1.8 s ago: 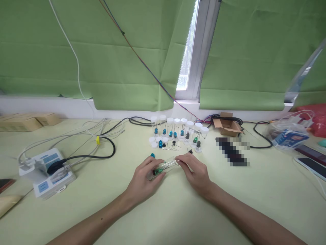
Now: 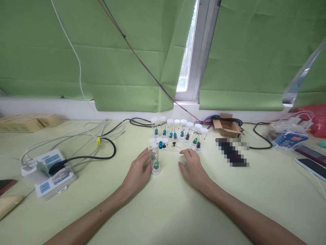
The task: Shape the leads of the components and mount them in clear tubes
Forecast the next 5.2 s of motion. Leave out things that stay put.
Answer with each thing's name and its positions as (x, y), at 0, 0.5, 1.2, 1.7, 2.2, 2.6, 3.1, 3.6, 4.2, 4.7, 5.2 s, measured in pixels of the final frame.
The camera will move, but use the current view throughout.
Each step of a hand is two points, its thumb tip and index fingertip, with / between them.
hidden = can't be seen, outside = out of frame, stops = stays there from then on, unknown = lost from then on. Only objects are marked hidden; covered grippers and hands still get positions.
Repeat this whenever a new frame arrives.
clear tube with green component: (156, 161) (156, 161) (156, 161) (156, 161) (160, 164) (165, 160) (166, 160) (165, 160) (162, 162) (163, 164) (169, 169)
white tube cap: (154, 145) (154, 145) (155, 148) (155, 149) (153, 148) (153, 146) (151, 145) (150, 144) (151, 146) (151, 148) (161, 157)
left hand: (151, 163)/(157, 154) (156, 163)/(156, 149) (157, 160)/(160, 152) (157, 160)/(162, 155) (156, 158)/(158, 151) (156, 158)/(159, 151) (154, 159)/(156, 148) (153, 158)/(154, 148) (153, 161)/(156, 149) (155, 163)/(158, 153) (162, 173)/(170, 164)
right hand: (183, 162)/(179, 155) (182, 164)/(178, 157) (178, 164)/(175, 160) (163, 196)/(154, 177) (161, 193)/(156, 175) (169, 176)/(163, 173) (171, 174)/(164, 172) (171, 175)/(163, 174) (170, 175)/(161, 174) (171, 176)/(161, 176) (172, 174)/(168, 172)

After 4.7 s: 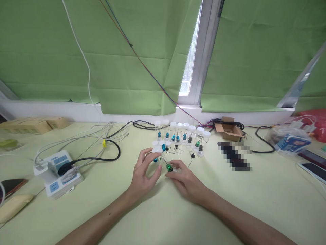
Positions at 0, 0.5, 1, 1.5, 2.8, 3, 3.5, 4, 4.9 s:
clear tube with green component: (168, 165) (174, 170) (176, 174) (180, 175) (180, 176) (173, 179) (172, 175) (169, 181) (168, 183)
white tube cap: (156, 150) (166, 158) (172, 164) (176, 164) (175, 168) (167, 174) (164, 172) (161, 179) (162, 182)
left hand: (159, 165)/(162, 155) (166, 175)/(174, 166) (169, 181)/(180, 173) (172, 185)/(183, 174) (169, 180)/(171, 164) (168, 181)/(170, 167) (166, 175)/(170, 166) (167, 177)/(171, 175) (163, 177)/(166, 182)
right hand: (174, 178)/(165, 178) (175, 176)/(171, 173) (176, 180)/(171, 164) (178, 179)/(174, 166) (175, 179)/(174, 164) (171, 183)/(166, 167) (168, 180)/(167, 171) (168, 183)/(167, 176) (168, 186)/(167, 180)

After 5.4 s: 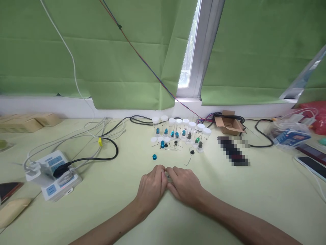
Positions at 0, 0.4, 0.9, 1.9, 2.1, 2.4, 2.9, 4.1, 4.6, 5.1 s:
clear tube with green component: (168, 178) (169, 177) (171, 177) (168, 178) (168, 177) (189, 163) (211, 149) (207, 147) stops
white tube cap: (162, 178) (162, 175) (162, 176) (159, 177) (159, 178) (186, 157) (215, 142) (211, 139) stops
left hand: (161, 172)/(165, 176) (166, 173)/(167, 173) (170, 174)/(170, 175) (164, 174)/(165, 177) (166, 177)/(165, 172) (159, 173)/(159, 162) (161, 173)/(163, 170) (162, 173)/(164, 174) stops
right hand: (167, 182)/(167, 175) (168, 180)/(168, 175) (169, 180)/(168, 172) (165, 181)/(164, 176) (168, 182)/(165, 175) (182, 162)/(184, 158) (206, 143)/(211, 142) (202, 145)/(216, 137) (202, 147)/(213, 140) (180, 163)/(178, 156)

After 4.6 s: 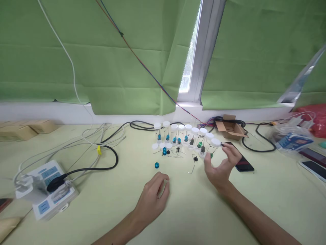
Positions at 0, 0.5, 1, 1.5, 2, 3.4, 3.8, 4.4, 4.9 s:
round blue component: (157, 165) (157, 165) (157, 165) (157, 165) (160, 165) (170, 177) (168, 174) (165, 173) (165, 174)
left hand: (167, 184)/(169, 185) (167, 183)/(170, 186) (168, 183)/(171, 187) (162, 176)/(164, 165) (163, 177)/(167, 165) (169, 185)/(176, 185) (168, 182)/(173, 182) (166, 179)/(169, 181) (166, 179)/(169, 184)
right hand: (208, 154)/(220, 147) (184, 170)/(181, 163) (183, 174)/(177, 166) (180, 180)/(172, 173) (180, 180)/(172, 174) (181, 174)/(176, 173) (175, 170)/(175, 170) (177, 163)/(176, 166) (175, 164)/(175, 166)

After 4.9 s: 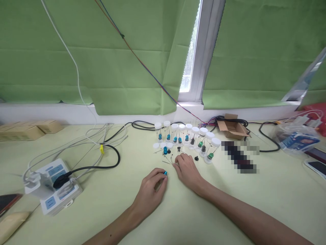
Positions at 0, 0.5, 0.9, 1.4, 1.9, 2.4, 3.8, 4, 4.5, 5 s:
round blue component: (166, 173) (165, 173) (165, 173) (162, 177) (159, 177) (154, 171) (158, 171) stops
thin bent metal lead: (172, 161) (173, 162) (172, 163) (170, 165) (167, 170) (165, 171) stops
left hand: (166, 178)/(169, 183) (166, 178)/(169, 182) (166, 178)/(169, 182) (165, 177)/(164, 186) (163, 176)/(161, 176) (161, 168)/(161, 171) (159, 166)/(160, 171) stops
right hand: (175, 163)/(176, 165) (177, 163)/(176, 166) (175, 165)/(173, 167) (175, 164)/(173, 168) (170, 168)/(170, 171) (170, 169)/(171, 171) (172, 169)/(170, 173) stops

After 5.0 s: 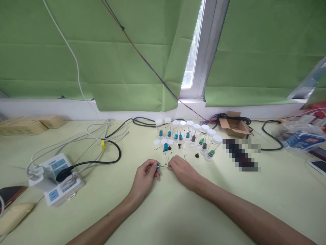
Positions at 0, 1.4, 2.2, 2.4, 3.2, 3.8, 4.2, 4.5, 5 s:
round blue component: (158, 167) hidden hidden (165, 172) (168, 178) (167, 180) (166, 177) (163, 174) (161, 170)
thin bent metal lead: (164, 167) (165, 169) (165, 169) (165, 170) hidden hidden (165, 165) (160, 163) (157, 159)
left hand: (159, 162)/(160, 166) (164, 168)/(163, 171) (167, 171)/(165, 170) (169, 173)/(168, 171) (172, 182)/(173, 175) (171, 183)/(173, 177) (170, 181)/(172, 176) (167, 176)/(169, 171) (165, 172)/(165, 166)
right hand: (171, 166)/(169, 171) (171, 167)/(170, 171) (170, 169)/(165, 168) (170, 169)/(165, 167) (171, 168)/(165, 169) (170, 171)/(163, 171) (174, 166)/(164, 161) (173, 165)/(165, 162) (170, 160)/(165, 158)

